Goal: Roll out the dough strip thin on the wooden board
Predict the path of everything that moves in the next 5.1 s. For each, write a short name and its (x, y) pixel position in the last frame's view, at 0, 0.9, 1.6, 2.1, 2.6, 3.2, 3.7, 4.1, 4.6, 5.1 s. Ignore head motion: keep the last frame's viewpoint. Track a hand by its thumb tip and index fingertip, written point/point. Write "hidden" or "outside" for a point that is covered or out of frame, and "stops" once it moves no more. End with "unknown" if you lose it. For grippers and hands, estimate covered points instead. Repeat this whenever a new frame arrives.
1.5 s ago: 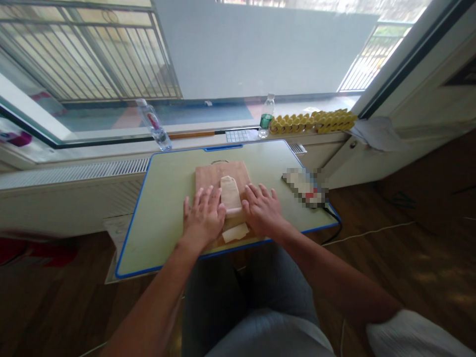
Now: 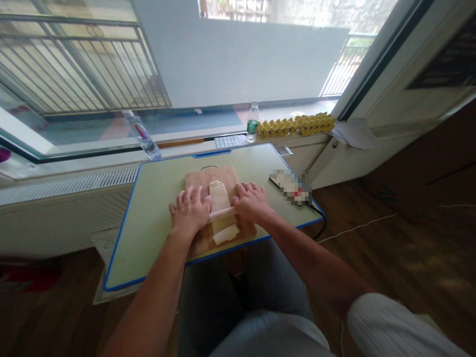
left hand: (208, 198)/(200, 189) (208, 187)/(203, 181) (211, 192)/(204, 182) (212, 193)/(205, 183) (211, 189)/(205, 180) (212, 194)/(207, 184) (207, 186)/(200, 178) (209, 193)/(204, 184) (211, 201)/(205, 190) (207, 197)/(202, 190)
right hand: (235, 197)/(236, 186) (231, 190)/(234, 178) (232, 194)/(233, 180) (231, 196)/(230, 183) (230, 189)/(233, 176) (232, 191)/(233, 179) (226, 182)/(227, 171) (224, 187)/(229, 176) (227, 195)/(231, 182) (225, 193)/(231, 180)

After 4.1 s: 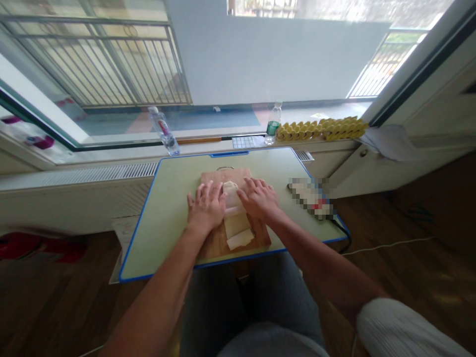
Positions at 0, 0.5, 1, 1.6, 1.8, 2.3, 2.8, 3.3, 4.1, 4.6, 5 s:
wooden rolling pin: (234, 211) (235, 216) (234, 214) (233, 210) (233, 208) (233, 211) (233, 210) (233, 206) (235, 203) (234, 204) (233, 200)
left hand: (224, 195)/(220, 184) (225, 204)/(221, 191) (222, 199)/(218, 191) (223, 197)/(218, 186) (222, 197)/(217, 187) (222, 201)/(218, 190) (223, 199)/(220, 188) (225, 195)/(222, 184) (226, 191)/(222, 181) (226, 188)/(220, 178) (225, 181)/(218, 173)

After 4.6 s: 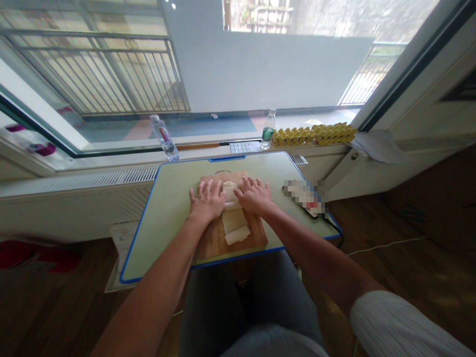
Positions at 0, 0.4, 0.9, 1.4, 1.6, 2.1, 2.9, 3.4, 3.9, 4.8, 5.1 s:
wooden rolling pin: (232, 206) (231, 203) (231, 205) (233, 203) (233, 206) (234, 208) (232, 200) (231, 199) (231, 204) (228, 195) (228, 202)
left hand: (224, 191)/(218, 182) (223, 184)/(216, 177) (224, 187)/(219, 178) (225, 186)/(221, 178) (227, 192)/(223, 181) (228, 192)/(224, 182) (228, 182)/(223, 176) (222, 181)/(217, 176) (224, 189)/(220, 181) (217, 179)/(214, 173) (218, 187)/(214, 179)
right hand: (236, 189)/(243, 177) (236, 185)/(242, 175) (236, 185)/(241, 174) (242, 185)/(243, 172) (242, 189)/(243, 175) (240, 189)/(242, 175) (239, 182)/(242, 177) (238, 178)/(242, 172) (238, 186)/(241, 176) (236, 176)/(239, 170) (233, 186)/(237, 177)

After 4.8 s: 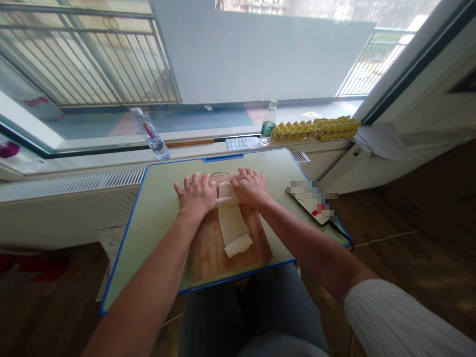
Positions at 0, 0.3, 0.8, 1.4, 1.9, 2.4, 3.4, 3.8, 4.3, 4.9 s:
wooden rolling pin: (226, 200) (227, 209) (224, 199) (227, 198) (225, 196) (227, 200) (225, 191) (224, 191) (226, 195) (226, 196)
left hand: (214, 183)/(209, 176) (215, 192)/(210, 183) (216, 181)/(209, 174) (216, 181)/(210, 174) (216, 179)/(212, 172) (217, 184)/(213, 177) (214, 169)/(211, 166) (214, 167)/(211, 166) (218, 181)/(213, 176) (219, 185)/(214, 179)
right hand: (234, 179)/(238, 171) (232, 192)/(235, 181) (228, 180)/(234, 170) (230, 177)/(237, 168) (228, 176)/(236, 168) (232, 182)/(238, 173) (228, 165)/(236, 162) (228, 164)/(235, 162) (230, 180)/(235, 174) (231, 183)/(238, 175)

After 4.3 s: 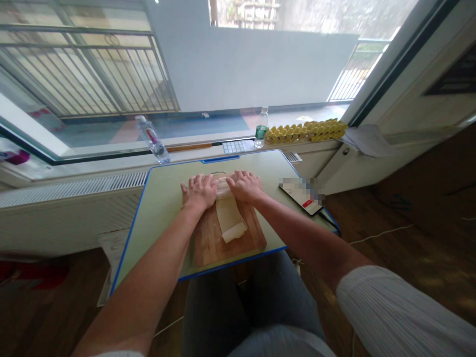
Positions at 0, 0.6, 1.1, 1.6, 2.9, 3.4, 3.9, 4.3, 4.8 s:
wooden rolling pin: (224, 192) (224, 194) (224, 188) (224, 191) (226, 208) (227, 205) (225, 201) (227, 220) (227, 217)
left hand: (216, 180)/(212, 176) (217, 183)/(213, 178) (214, 169)/(210, 166) (216, 174)/(212, 170) (219, 206)/(215, 193) (219, 203)/(214, 191) (217, 198)/(213, 186) (222, 245)/(215, 221) (220, 233)/(213, 212)
right hand: (227, 178)/(232, 173) (228, 181)/(235, 174) (224, 165)/(233, 163) (223, 171)/(234, 167) (232, 200)/(240, 186) (233, 197)/(238, 185) (231, 190)/(235, 180) (242, 228)/(242, 209) (237, 224)/(238, 205)

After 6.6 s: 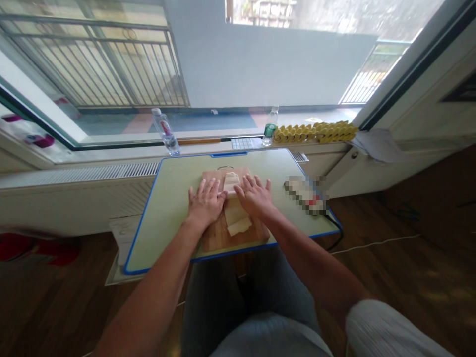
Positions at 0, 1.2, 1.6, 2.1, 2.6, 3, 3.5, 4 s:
wooden rolling pin: (231, 194) (230, 190) (229, 197) (229, 197) (229, 189) (228, 185) (229, 186) (230, 191)
left hand: (224, 192)/(219, 182) (225, 187)/(220, 177) (225, 198)/(219, 187) (224, 192)/(218, 181) (223, 180)/(219, 173) (225, 171)/(219, 166) (226, 175)/(218, 169) (224, 178)/(221, 172)
right hand: (235, 187)/(243, 177) (235, 180)/(243, 173) (236, 190)/(244, 179) (236, 186)/(243, 174) (233, 177)/(241, 167) (232, 166)/(241, 160) (231, 173)/(240, 165) (234, 178)/(239, 169)

